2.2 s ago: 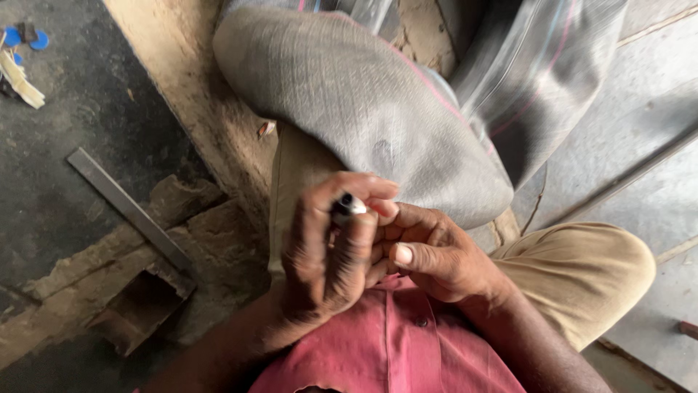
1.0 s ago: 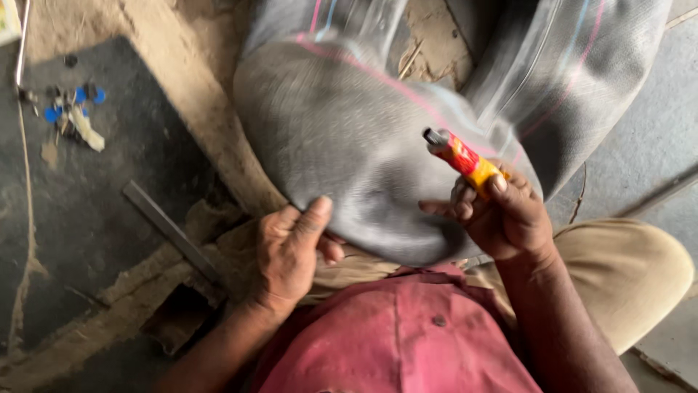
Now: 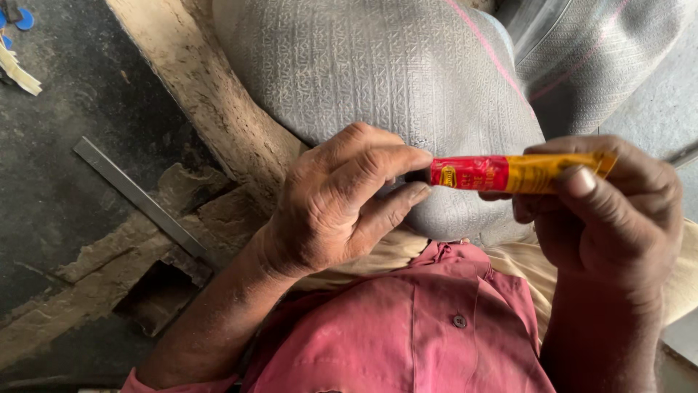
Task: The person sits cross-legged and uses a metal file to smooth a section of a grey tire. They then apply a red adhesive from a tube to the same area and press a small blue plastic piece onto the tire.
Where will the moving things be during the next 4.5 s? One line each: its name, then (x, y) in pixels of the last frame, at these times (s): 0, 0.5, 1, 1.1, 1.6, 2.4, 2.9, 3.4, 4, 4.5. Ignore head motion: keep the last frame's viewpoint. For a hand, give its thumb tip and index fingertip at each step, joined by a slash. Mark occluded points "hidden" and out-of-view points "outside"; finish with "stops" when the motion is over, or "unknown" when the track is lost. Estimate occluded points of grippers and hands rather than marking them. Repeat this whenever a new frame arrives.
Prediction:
red and yellow adhesive tube: (513, 174) (515, 158) (513, 146) (514, 146) (513, 149) (488, 155) (491, 149) (487, 170) (519, 153) (507, 147)
small black tube cap: (419, 175) (420, 174) (423, 170) (409, 174) (396, 159) (379, 157) (380, 161) (391, 166) (414, 173) (417, 162)
left hand: (426, 192)/(423, 158) (424, 194)/(408, 168) (431, 182)/(423, 160) (434, 185)/(418, 161) (399, 170)/(389, 148) (382, 167)/(369, 146) (383, 171)/(366, 149) (392, 177)/(379, 159) (410, 184)/(403, 164) (418, 173)/(404, 166)
right hand: (569, 178)/(536, 173) (617, 151)/(569, 135) (586, 139)/(560, 132) (584, 138)/(559, 133) (589, 144)/(567, 143) (545, 158)/(556, 156) (542, 160)/(557, 150) (503, 194)/(525, 182) (596, 149)/(571, 145) (589, 149)/(563, 144)

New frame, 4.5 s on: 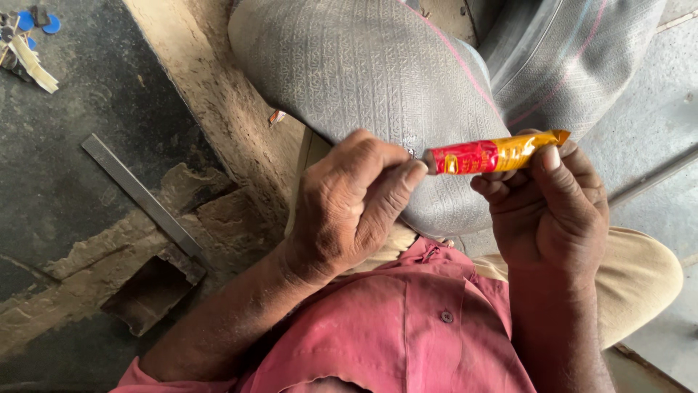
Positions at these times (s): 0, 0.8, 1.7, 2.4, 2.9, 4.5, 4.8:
grey rubber inner tube: (409, 87) (413, 74) (431, 83) (406, 92) (392, 64) (429, 72) (429, 72)
red and yellow adhesive tube: (494, 155) (395, 120) (317, 99) (126, 119) (72, 201) hidden hidden
small black tube cap: (416, 164) (295, 107) (203, 105) (18, 109) (34, 160) hidden hidden
left hand: (417, 170)/(405, 164) (324, 120)/(331, 113) (241, 116)/(249, 109) (65, 117)/(63, 121) (53, 165)/(42, 166) (89, 53)/(79, 51) (79, 49)/(79, 47)
right hand: (563, 158)/(541, 153) (404, 234)/(416, 160) (398, 240)/(399, 174) (386, 235)/(391, 164) (390, 230)/(393, 164) unknown

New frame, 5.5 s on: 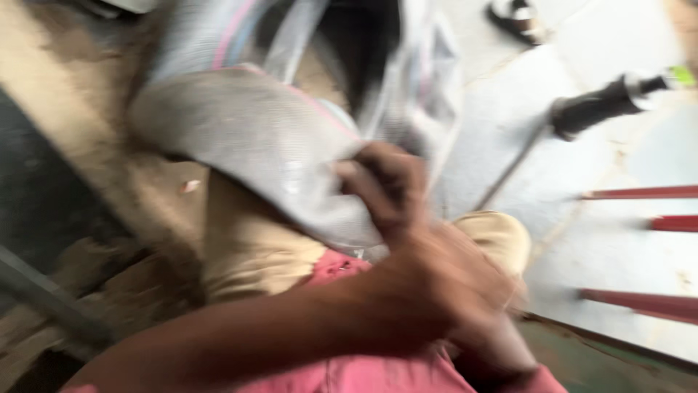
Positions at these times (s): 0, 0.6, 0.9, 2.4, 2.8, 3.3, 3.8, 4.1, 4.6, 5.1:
round blue-backed repair patch: hidden hidden hidden (395, 239) (394, 222) (399, 212) (400, 210) stops
blue patch backing film: hidden hidden hidden (395, 239) (393, 224) (397, 214) (399, 211) (398, 213) (393, 211) (399, 208)
left hand: (470, 296)/(464, 288) (477, 362)/(469, 347) (482, 341)/(478, 325) (388, 232)/(390, 248) (381, 216)/(386, 236) (389, 204)/(395, 222) (388, 208)/(394, 216) stops
right hand: (354, 181)/(357, 183) (281, 355)/(242, 361) (296, 351)/(258, 354) (408, 247)/(396, 223) (411, 234)/(402, 208) (409, 220)/(404, 204) (411, 217)/(407, 205) (408, 220)/(402, 205) (400, 225)/(398, 208) (405, 219)/(399, 207)

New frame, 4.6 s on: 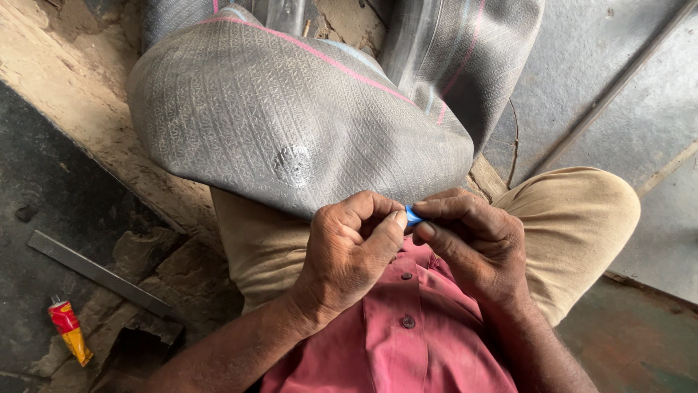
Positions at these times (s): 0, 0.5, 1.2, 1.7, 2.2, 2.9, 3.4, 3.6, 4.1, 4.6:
grey rubber inner tube: (333, 107) (333, 107) (333, 107) (333, 107) (333, 107) (312, 123) (306, 116) stops
round blue-backed repair patch: (412, 216) (416, 214) (410, 210) (418, 219) (411, 213) (359, 165) (353, 172) (349, 180) (329, 188) (335, 193)
blue patch backing film: (413, 216) (420, 214) (411, 207) (424, 215) (429, 173) hidden hidden hidden hidden hidden
left hand: (400, 218)/(406, 223) (403, 218)/(410, 224) (396, 214)/(401, 221) (404, 222)/(405, 226) (393, 216)/(402, 221) (305, 235)/(298, 227) (324, 208)/(325, 235) (326, 206)/(328, 232) (329, 208)/(332, 234) (328, 209)/(333, 236)
right hand: (424, 234)/(420, 212) (429, 230)/(419, 216) (447, 215)/(453, 208) (442, 214)/(435, 215) (430, 219)/(443, 213) (383, 175)/(377, 170) (366, 174)/(357, 169) (361, 185)/(355, 177) (343, 193)/(340, 180) (355, 196)/(351, 182)

